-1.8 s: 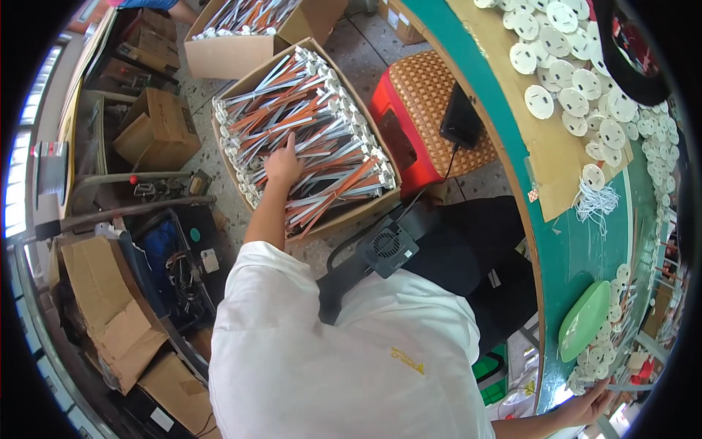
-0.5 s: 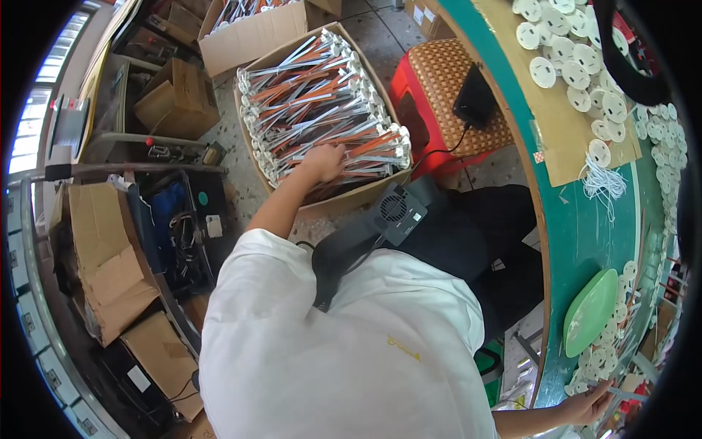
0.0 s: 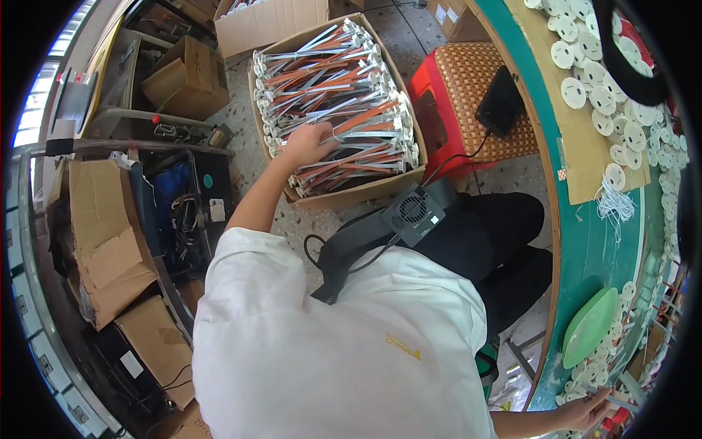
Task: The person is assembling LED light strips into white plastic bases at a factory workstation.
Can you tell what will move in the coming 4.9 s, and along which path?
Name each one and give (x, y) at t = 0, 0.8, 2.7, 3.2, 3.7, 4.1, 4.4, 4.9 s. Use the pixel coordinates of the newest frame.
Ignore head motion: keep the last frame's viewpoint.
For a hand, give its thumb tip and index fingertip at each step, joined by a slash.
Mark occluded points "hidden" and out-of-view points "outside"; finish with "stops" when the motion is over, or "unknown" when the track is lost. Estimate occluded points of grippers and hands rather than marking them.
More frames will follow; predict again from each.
small bundle of orange and white LED strips: (351, 122) (375, 163) hidden hidden hidden hidden hidden hidden
white LED strip with round base: hidden hidden (657, 348) (663, 282) (670, 252) hidden (664, 197) (651, 183)
left hand: (336, 145)/(327, 139) (367, 176)/(366, 165) (620, 349)/(626, 343) (653, 278)/(643, 286) (658, 259)/(648, 260) (663, 177)/(660, 151) (615, 230)/(621, 214) (602, 225)/(607, 210)
right hand: (609, 392)/(611, 389) (615, 387)/(608, 390) (644, 341)/(649, 335) (624, 338)/(627, 337) (623, 333)/(624, 335) (615, 326)/(619, 326) (622, 310)/(636, 303) (607, 310)/(614, 306)

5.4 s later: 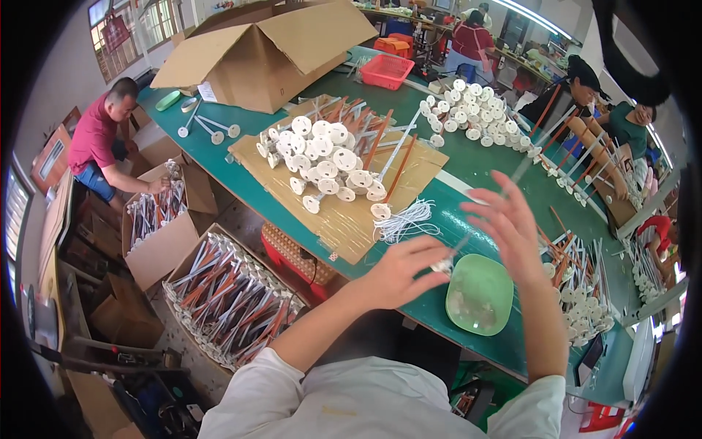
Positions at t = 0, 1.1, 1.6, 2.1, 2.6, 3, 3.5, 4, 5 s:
white LED strip with round base: (488, 211) (639, 214) (644, 200) (656, 211) (613, 241) (613, 228) hidden hidden hidden
bunch of LED strips with white bases: hidden hidden hidden hidden (356, 103) (356, 47) (591, 191) (574, 196) (577, 202)
left hand: (442, 277)/(452, 254) (328, 119)/(313, 102) (290, 111)/(275, 103) (306, 99)/(293, 89) (324, 109)/(321, 95) (333, 64)/(328, 51) (560, 215)/(554, 198) (402, 166)/(381, 148) (373, 133)/(355, 113)
right hand: (496, 207)/(495, 176) (659, 214)/(652, 210) (641, 186)/(636, 191) (653, 202)/(645, 216) (649, 208)/(635, 196) (625, 193)/(612, 187) (596, 181)/(579, 183) (603, 182)/(595, 177) (611, 192)/(601, 178)

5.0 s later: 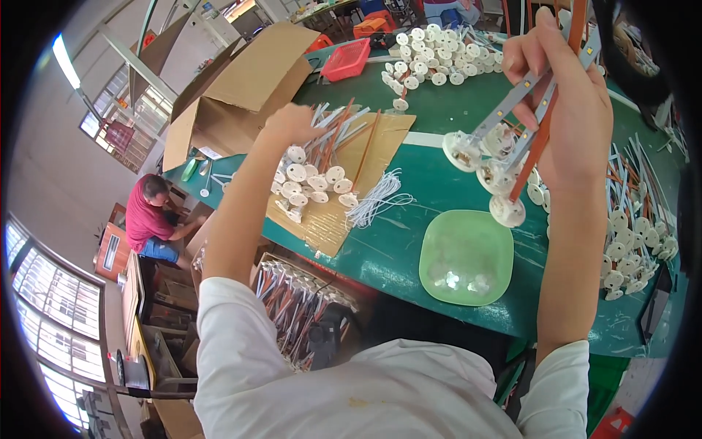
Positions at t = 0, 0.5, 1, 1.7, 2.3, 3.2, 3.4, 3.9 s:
bunch of LED strips with white bases: (532, 93) (535, 96) (498, 105) (534, 74) (500, 67) (438, 68) (450, 74) (451, 79)
left hand: (322, 133)/(303, 123) (301, 130)/(297, 127) (407, 74)/(412, 80) (302, 160)/(293, 157) (273, 97)/(266, 101) (454, 130)/(450, 89) (467, 124)/(461, 99) (480, 48)/(475, 50)
right hand: (564, 52)/(552, 44) (563, 60)/(545, 48) (431, 53)/(437, 50) (496, 18)/(476, 48) (458, 35)/(450, 82) (422, 75)/(428, 84) (428, 98)/(440, 98) (396, 15)/outside

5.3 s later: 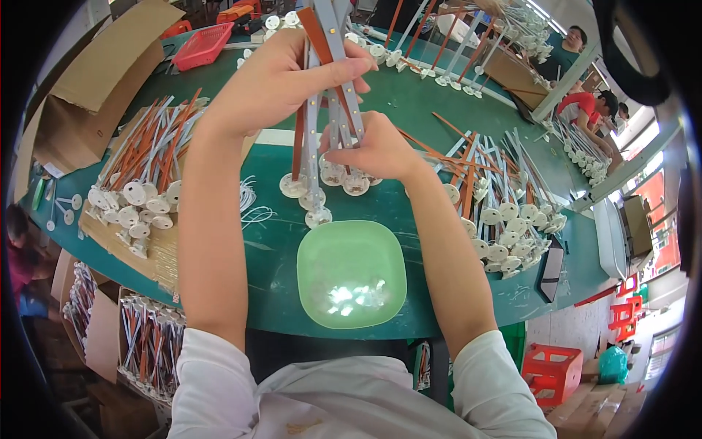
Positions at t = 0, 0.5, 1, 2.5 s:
right hand: (330, 161)/(330, 147) (341, 169)/(351, 154) (333, 163)/(344, 150) (347, 158)/(353, 147)

